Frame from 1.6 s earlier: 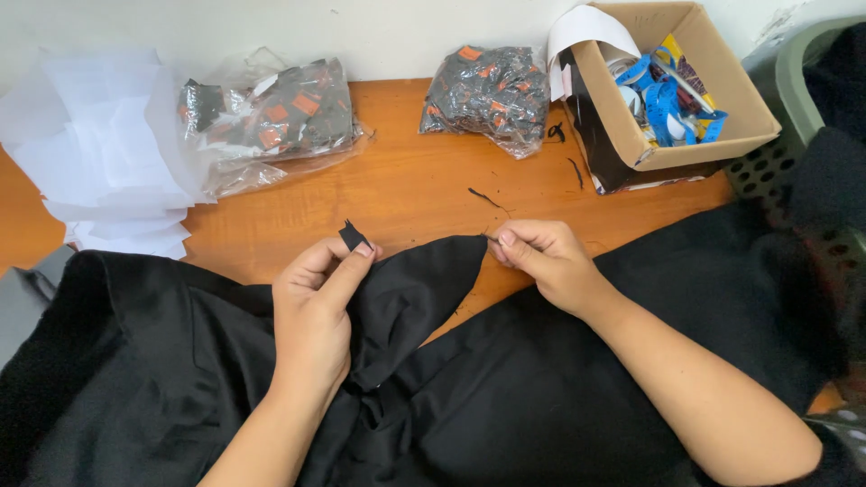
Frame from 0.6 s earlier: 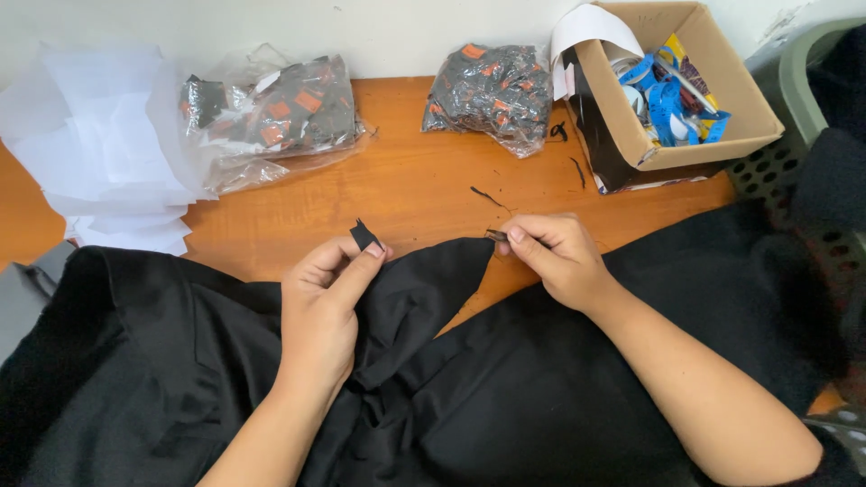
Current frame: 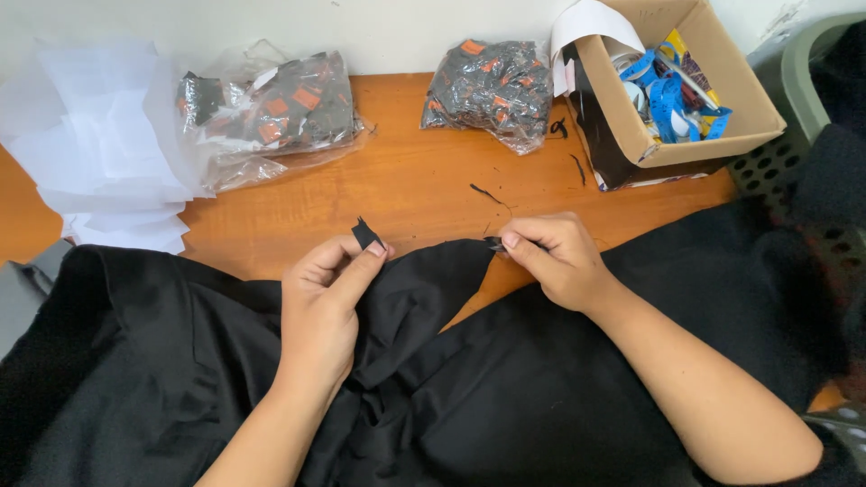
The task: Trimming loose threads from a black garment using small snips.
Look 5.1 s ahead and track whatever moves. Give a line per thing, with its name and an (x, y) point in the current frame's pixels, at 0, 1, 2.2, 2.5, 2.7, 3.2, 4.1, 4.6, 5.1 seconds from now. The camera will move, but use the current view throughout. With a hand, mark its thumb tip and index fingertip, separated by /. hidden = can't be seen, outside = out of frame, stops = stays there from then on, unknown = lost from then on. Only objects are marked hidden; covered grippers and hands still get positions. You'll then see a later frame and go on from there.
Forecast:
small metal thread snips: (499, 243) (501, 239) (500, 244) (500, 239) (500, 237) (519, 253) (517, 272) (515, 264) (507, 318)
left hand: (384, 242)/(393, 249) (384, 242)/(392, 249) (388, 246)/(397, 253) (388, 247)/(397, 254) (386, 247)/(395, 254) (402, 262)/(407, 272) (415, 267)/(417, 274) (373, 329)/(346, 329) (374, 249)/(377, 265)
right hand: (507, 229)/(507, 266) (509, 223)/(508, 263) (503, 224)/(531, 270) (508, 221)/(515, 266) (508, 218)/(523, 266) (474, 259)/(480, 256) (463, 278)/(472, 271) (488, 267)/(483, 274) (462, 350)/(480, 334)

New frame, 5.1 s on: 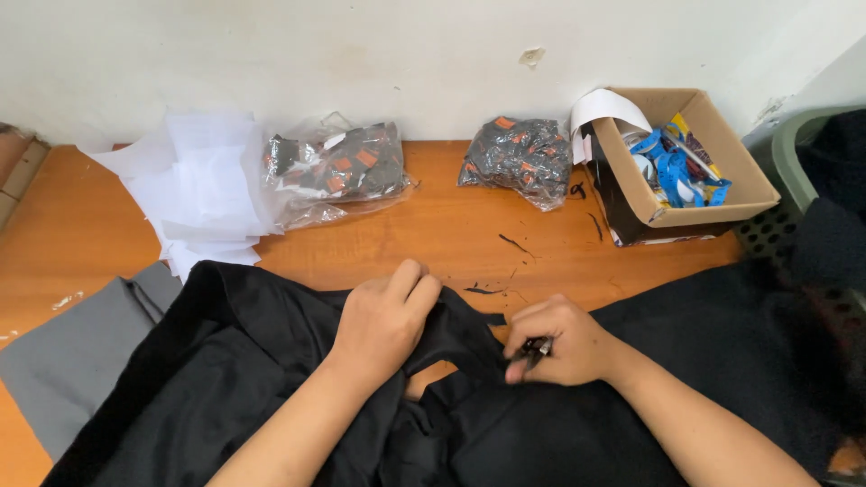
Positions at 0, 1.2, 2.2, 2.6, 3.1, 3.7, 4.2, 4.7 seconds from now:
small metal thread snips: (533, 349) (504, 282) (482, 315) (480, 315) (508, 313) (515, 313) (506, 307) (523, 296)
left hand: (421, 283)/(423, 296) (464, 321)/(472, 298) (457, 320)/(460, 312) (455, 317)/(449, 306) (466, 330)/(462, 303) (466, 329)/(453, 314) (462, 334)/(460, 339) (461, 333)/(442, 331)
right hand: (493, 375)/(509, 363) (472, 287)/(472, 294) (487, 301)/(507, 332) (487, 303)/(504, 334) (475, 328)/(468, 315) (472, 327)/(474, 317) (471, 324)/(477, 324) (541, 278)/(495, 308)

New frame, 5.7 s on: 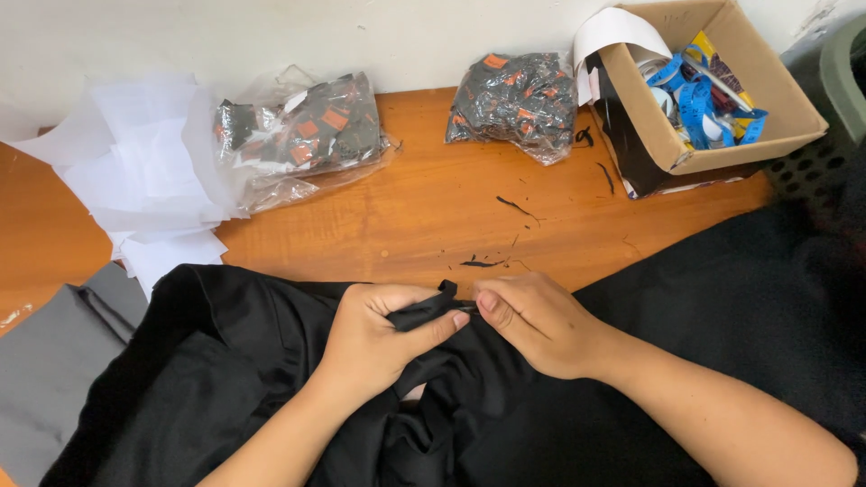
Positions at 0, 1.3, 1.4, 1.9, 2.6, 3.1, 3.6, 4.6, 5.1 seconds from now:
small metal thread snips: (472, 306) (469, 311) (469, 311) (467, 316) (468, 317) (468, 323) (472, 309) stops
left hand: (457, 319)/(453, 310) (459, 331)/(453, 320) (461, 335)/(455, 321) (469, 339)/(464, 324) (469, 339)/(458, 339) (471, 346)/(465, 336) (445, 322)/(445, 305) (436, 328)/(443, 306) (437, 324)/(447, 305)
right hand: (489, 289)/(469, 321) (476, 284)/(495, 331) (478, 285)/(494, 332) (478, 294)/(473, 329) (482, 287)/(491, 335) (475, 294)/(489, 344) (485, 283)/(477, 317) (471, 279)/(495, 330) (472, 275)/(500, 331)

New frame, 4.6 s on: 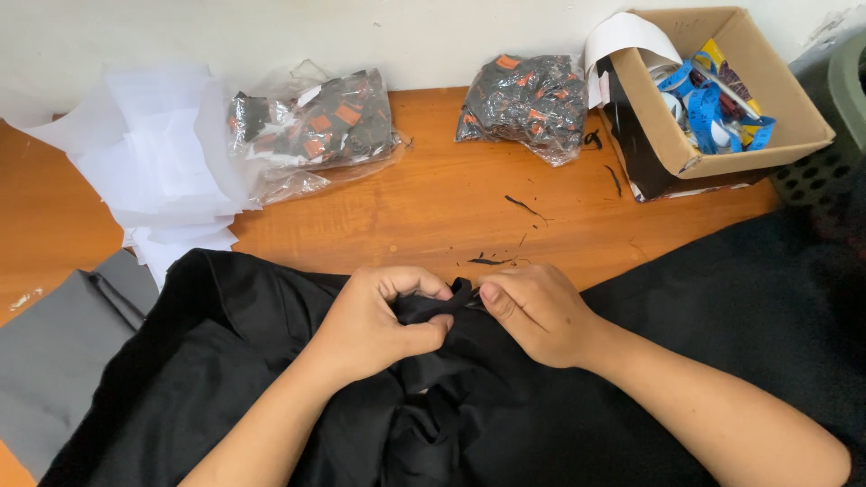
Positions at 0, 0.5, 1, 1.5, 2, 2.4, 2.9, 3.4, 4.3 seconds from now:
left hand: (447, 321)/(455, 300) (448, 318)/(458, 300) (459, 316)/(464, 300) (463, 315)/(469, 295) (465, 316)/(463, 300) (465, 314)/(463, 298) (461, 315)/(462, 301) (462, 319)/(463, 305) (467, 321)/(468, 308)

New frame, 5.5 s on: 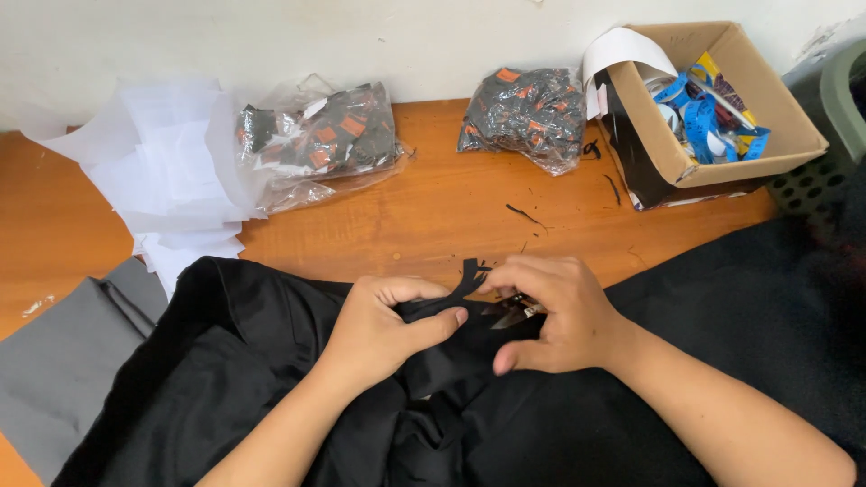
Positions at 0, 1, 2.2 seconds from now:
small metal thread snips: (518, 311) (480, 293) (479, 302)
right hand: (489, 372)/(488, 295) (493, 277)/(500, 316) (493, 285)/(475, 306)

